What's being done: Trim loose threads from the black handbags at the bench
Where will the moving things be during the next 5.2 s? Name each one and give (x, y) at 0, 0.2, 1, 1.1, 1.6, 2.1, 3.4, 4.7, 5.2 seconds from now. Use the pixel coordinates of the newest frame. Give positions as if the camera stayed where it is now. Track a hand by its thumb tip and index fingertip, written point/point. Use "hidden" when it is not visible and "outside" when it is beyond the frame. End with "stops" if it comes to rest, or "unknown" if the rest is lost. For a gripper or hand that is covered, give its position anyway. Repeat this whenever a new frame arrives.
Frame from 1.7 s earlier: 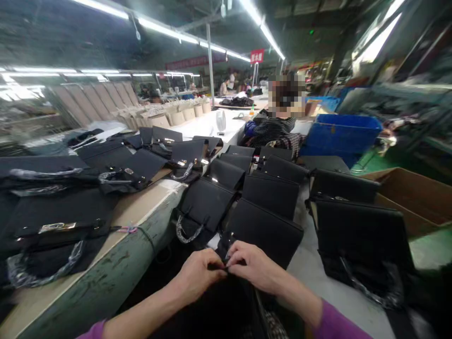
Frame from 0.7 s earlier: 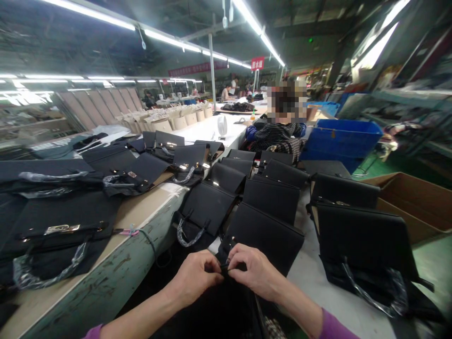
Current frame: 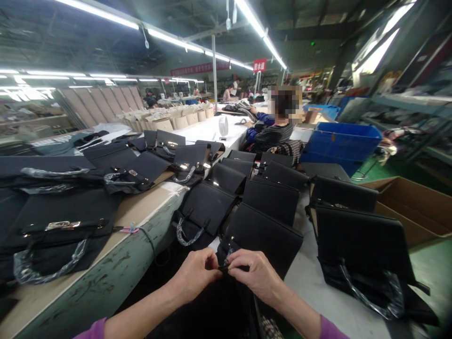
black handbag: (219, 311) (218, 312) (213, 314) (213, 316) (200, 327) (201, 327) (221, 310) stops
left hand: (219, 274)/(215, 272) (219, 277)/(217, 269) (179, 319)/(181, 315) (172, 329)/(175, 312) (157, 325)/(155, 327) (162, 316)/(146, 334) (199, 279)/(202, 283) (204, 273)/(205, 280) (208, 268)/(203, 276)
right hand: (232, 270)/(225, 275) (232, 269)/(225, 275) (238, 266)/(238, 271) (237, 265)/(239, 270) (230, 263)/(235, 270) (231, 265)/(236, 272) (238, 268)/(237, 273) (236, 265)/(235, 272) (237, 264)/(234, 270)

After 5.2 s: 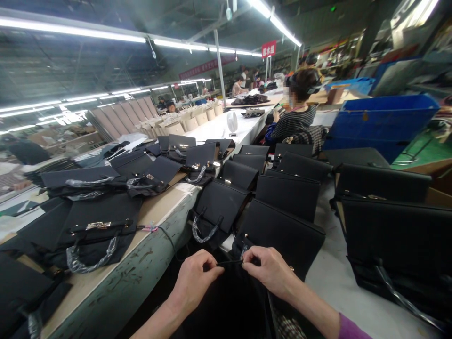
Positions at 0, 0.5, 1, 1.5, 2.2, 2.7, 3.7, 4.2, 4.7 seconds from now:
black handbag: (230, 305) (230, 304) (229, 303) (221, 309) (216, 320) (214, 325) (218, 324) (235, 300) (235, 296)
left hand: (219, 266)/(215, 273) (218, 264)/(214, 269) (216, 266)/(221, 270) (210, 280)/(213, 267) (183, 302)/(181, 315) (206, 282)/(198, 300) (194, 300)/(196, 302) (225, 273)/(226, 275) (236, 263)/(236, 269)
right hand: (248, 262)/(245, 268) (248, 263)/(246, 269) (248, 263)/(244, 261) (220, 274)/(223, 273) (224, 277)/(223, 279) (218, 279)/(219, 283) (218, 284)/(221, 286) (246, 269)/(240, 267) (245, 266)/(240, 266)

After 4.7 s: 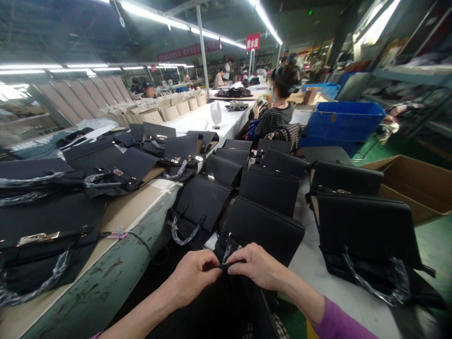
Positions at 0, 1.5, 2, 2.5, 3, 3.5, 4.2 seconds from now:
black handbag: (219, 309) (226, 311) (228, 315) (226, 310) (226, 311) (217, 308) (222, 312)
left hand: (220, 270)/(220, 277) (223, 270)/(227, 272) (225, 275)/(231, 280) (224, 269)/(227, 274) (229, 272)/(223, 259) (220, 279)/(219, 274) (227, 275)/(226, 279)
right hand: (229, 272)/(224, 272) (248, 279)/(247, 281) (242, 286)/(241, 273) (241, 273)/(244, 274) (243, 274)/(241, 265) (229, 270)/(222, 269) (232, 276)/(228, 272)

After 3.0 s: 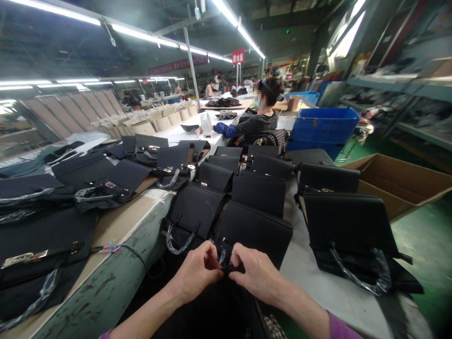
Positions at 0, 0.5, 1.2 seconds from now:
left hand: (222, 275)/(215, 262) (213, 282)/(212, 278) (219, 277)/(219, 282)
right hand: (235, 276)/(233, 266) (222, 273)/(215, 272) (224, 278)/(220, 275)

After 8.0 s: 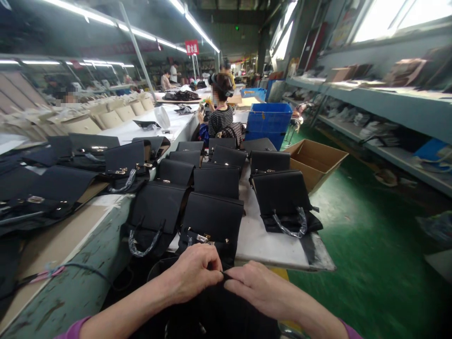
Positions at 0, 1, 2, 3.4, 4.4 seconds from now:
black handbag: (208, 315) (189, 298) (182, 302) (168, 299) (180, 296)
left hand: (217, 274)/(217, 279) (194, 261)/(192, 265) (187, 270)/(186, 267) (172, 270)/(180, 265) (179, 261)/(182, 265)
right hand: (229, 282)/(241, 304) (221, 274)/(236, 289) (199, 269)/(210, 276) (186, 261)/(192, 273) (215, 283)/(213, 290)

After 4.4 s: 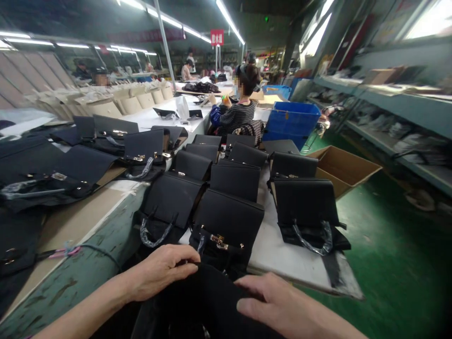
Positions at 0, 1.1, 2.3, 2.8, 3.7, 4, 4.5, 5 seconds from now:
black handbag: (198, 308) (212, 312) (209, 314) (214, 317) (225, 336) outside outside outside
left hand: (196, 266)/(199, 270) (232, 295)/(231, 282) (229, 279)/(233, 286) (219, 279)/(231, 289) (249, 308)/(252, 302) (262, 331)/(264, 327) (253, 334)/(242, 321) (250, 335)/(244, 322)
right hand: (239, 301)/(234, 308) (246, 299)/(260, 306) (244, 290)/(263, 306) (261, 310)/(271, 338) (268, 325)/outside (265, 335)/outside outside (266, 333)/outside

